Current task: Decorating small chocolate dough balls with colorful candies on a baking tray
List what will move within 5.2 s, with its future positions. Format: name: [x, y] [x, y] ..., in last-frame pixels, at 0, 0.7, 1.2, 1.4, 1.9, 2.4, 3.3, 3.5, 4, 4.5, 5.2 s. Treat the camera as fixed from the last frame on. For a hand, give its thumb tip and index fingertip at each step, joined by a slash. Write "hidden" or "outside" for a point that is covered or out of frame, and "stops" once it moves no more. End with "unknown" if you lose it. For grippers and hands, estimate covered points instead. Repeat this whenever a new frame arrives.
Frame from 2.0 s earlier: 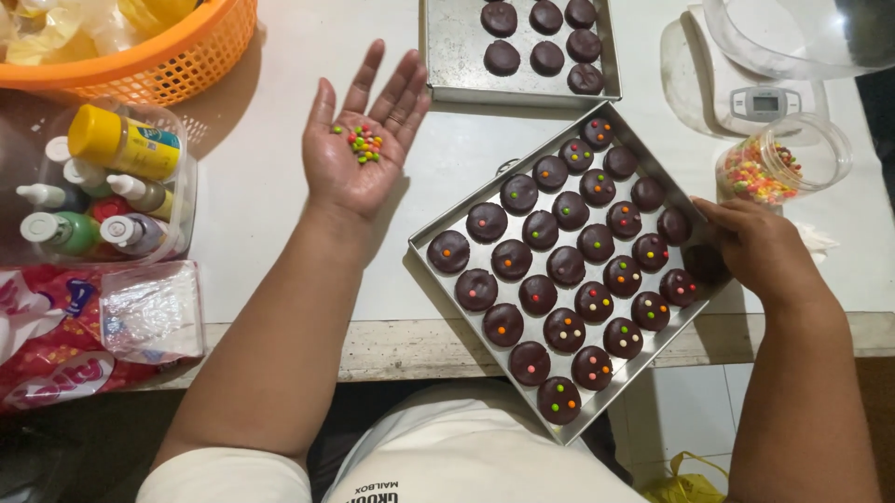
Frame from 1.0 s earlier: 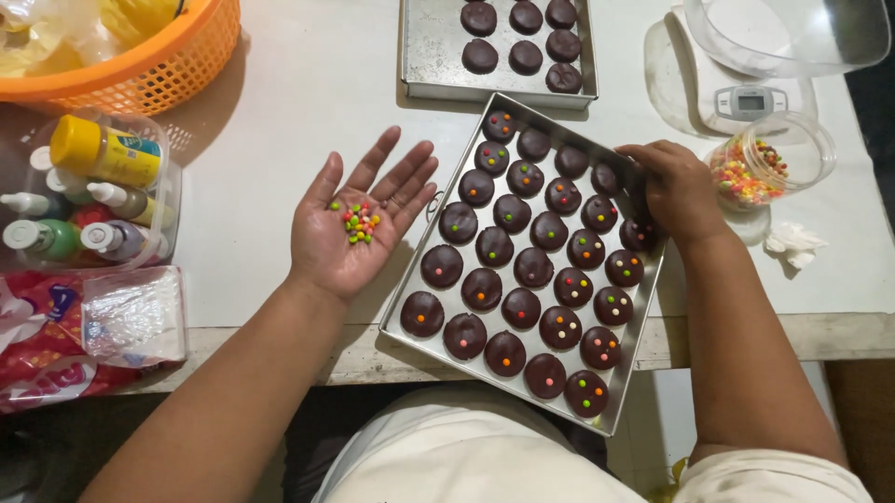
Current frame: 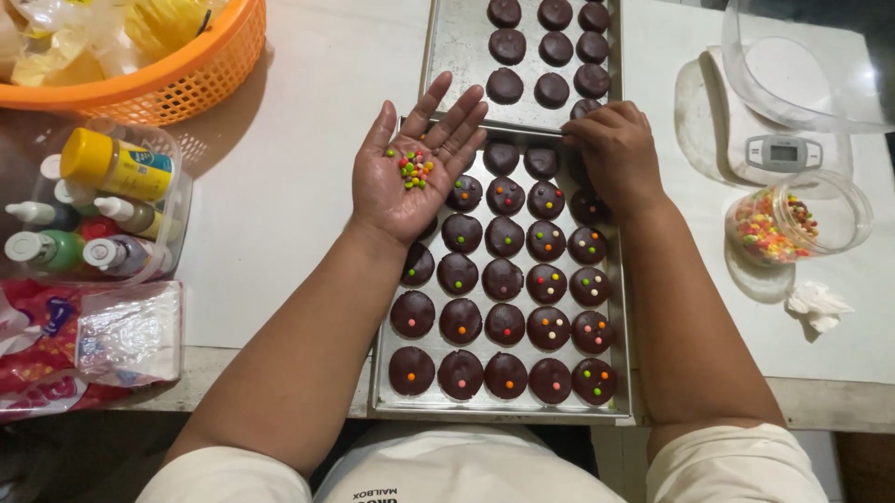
handful of small colorful candies: [414, 168] [429, 176] [445, 186] [446, 186] [449, 192] [432, 179] [433, 181] [433, 181] [434, 182] [466, 212] [475, 221]
small red candy: hidden hidden hidden hidden [472, 182] [602, 128] hidden hidden hidden hidden hidden
left hand: [392, 100]/[447, 79] [397, 98]/[472, 85] [413, 107]/[491, 98] [413, 108]/[493, 101] [423, 113]/[503, 114] [397, 102]/[470, 90] [400, 101]/[475, 90] [400, 101]/[475, 90] [401, 103]/[476, 91] [447, 124]/[532, 128] [465, 133]/[546, 146]
right hand: [563, 135]/[567, 129] [528, 136]/[525, 126] [480, 171]/[470, 165] [483, 176]/[473, 172] [483, 185]/[483, 178] [599, 135]/[606, 128] [611, 149]/[602, 143] [604, 152]/[597, 146] [601, 160]/[593, 153] [517, 202]/[506, 191] [519, 204]/[514, 200]

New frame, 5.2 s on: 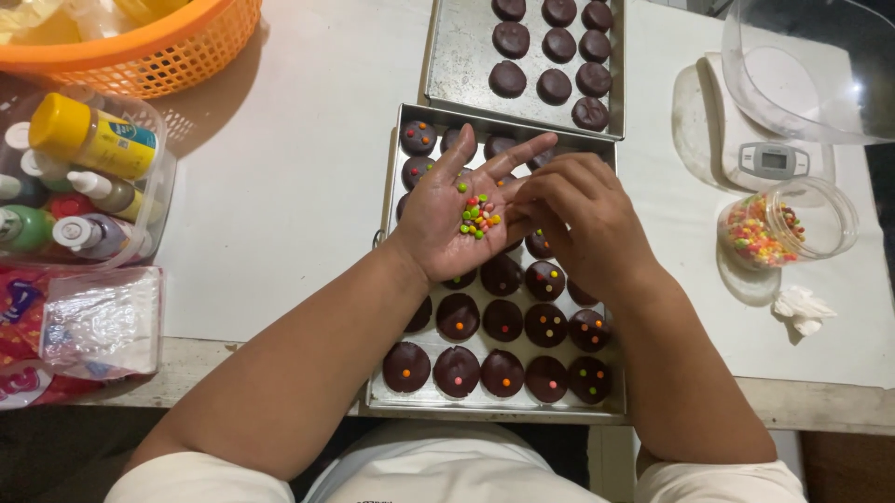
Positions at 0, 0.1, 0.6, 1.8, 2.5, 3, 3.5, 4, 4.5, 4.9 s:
handful of small colorful candies: [477, 215] [470, 207] [434, 178] [464, 199] [445, 186] [433, 177] [433, 177] [440, 183] [442, 184] [427, 173]
left hand: [471, 123]/[552, 141] [457, 116]/[541, 127] [406, 91]/[483, 82] [445, 110]/[528, 118] [422, 100]/[503, 95] [402, 92]/[479, 82] [402, 92]/[479, 83] [410, 94]/[491, 87] [411, 96]/[496, 90] [394, 86]/[476, 74]
right hand: [524, 199]/[519, 194] [583, 164]/[580, 162] [605, 161]/[606, 157] [501, 200]/[496, 194] [592, 147]/[600, 144] [587, 161]/[591, 164] [598, 159]/[598, 159] [502, 167]/[497, 157] [455, 188]/[458, 181] [547, 121]/[553, 117]

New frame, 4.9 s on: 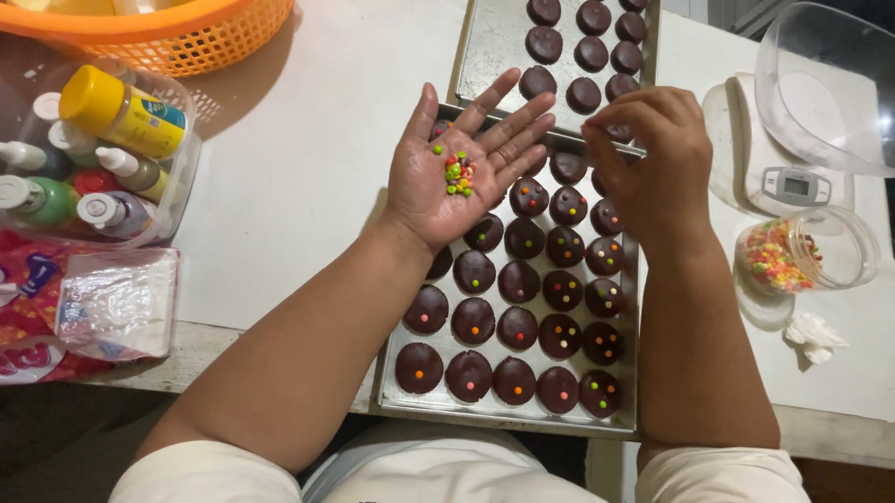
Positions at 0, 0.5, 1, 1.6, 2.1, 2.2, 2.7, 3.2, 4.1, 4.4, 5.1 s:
handful of small colorful candies: [457, 173] [456, 172] [457, 173] [474, 190] [476, 191] [472, 188] [456, 176] [456, 175] [473, 190] [476, 195] [466, 185]
left hand: [433, 82]/[516, 77] [430, 81]/[510, 75] [431, 82]/[513, 77] [463, 98]/[546, 108] [467, 98]/[549, 112] [460, 97]/[542, 105] [432, 86]/[508, 82] [431, 86]/[508, 82] [461, 98]/[542, 109] [469, 103]/[551, 122] [452, 96]/[530, 104]
right hand: [581, 129]/[589, 126] [582, 142]/[583, 160] [588, 143]/[591, 167] [499, 187]/[498, 178] [506, 179]/[511, 178] [546, 154]/[550, 155] [589, 159]/[597, 159] [594, 157]/[597, 167] [511, 182]/[503, 175] [501, 187]/[495, 180] [585, 134]/[590, 132]

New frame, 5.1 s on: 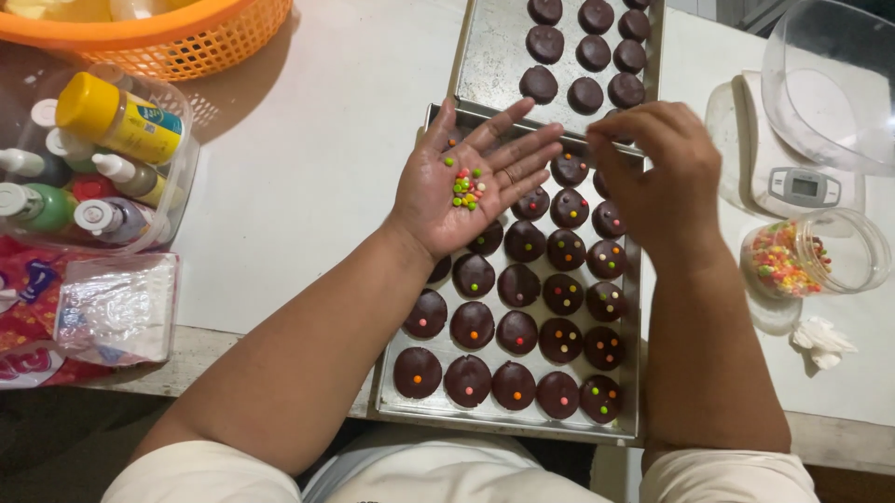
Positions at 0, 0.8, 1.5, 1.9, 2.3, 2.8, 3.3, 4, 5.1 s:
handful of small colorful candies: [466, 189] [454, 177] [455, 178] [469, 188] [478, 200] [478, 204] [471, 194] [442, 169] [447, 173]
left hand: [451, 99]/[531, 106] [425, 89]/[501, 83] [429, 89]/[505, 85] [451, 97]/[532, 102] [476, 111]/[554, 131] [480, 112]/[555, 134] [462, 102]/[541, 114] [407, 83]/[478, 68] [416, 85]/[489, 74]
right hand: [587, 137]/[592, 135] [576, 163]/[586, 172] [632, 122]/[631, 125] [610, 126]/[611, 130] [508, 185]/[500, 183] [503, 182]/[498, 187] [542, 153]/[540, 152] [544, 153]/[544, 157] [541, 162]/[542, 165]

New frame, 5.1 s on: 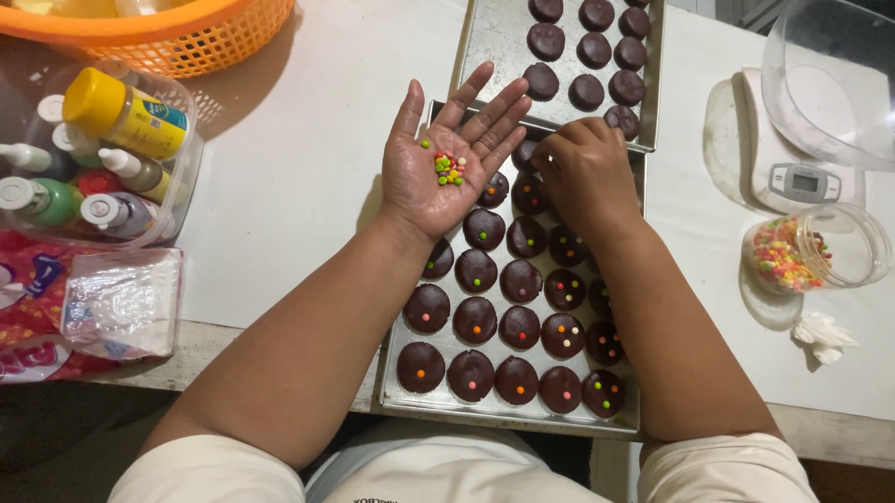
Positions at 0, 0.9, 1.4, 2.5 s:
handful of small colorful candies: [449, 168] [466, 184] [450, 170] [454, 172]
left hand: [418, 79]/[490, 69] [450, 86]/[532, 93] [419, 81]/[495, 71] [429, 83]/[502, 77]
right hand: [542, 157]/[542, 160] [491, 173]/[495, 175] [550, 141]/[553, 141] [557, 128]/[550, 123]

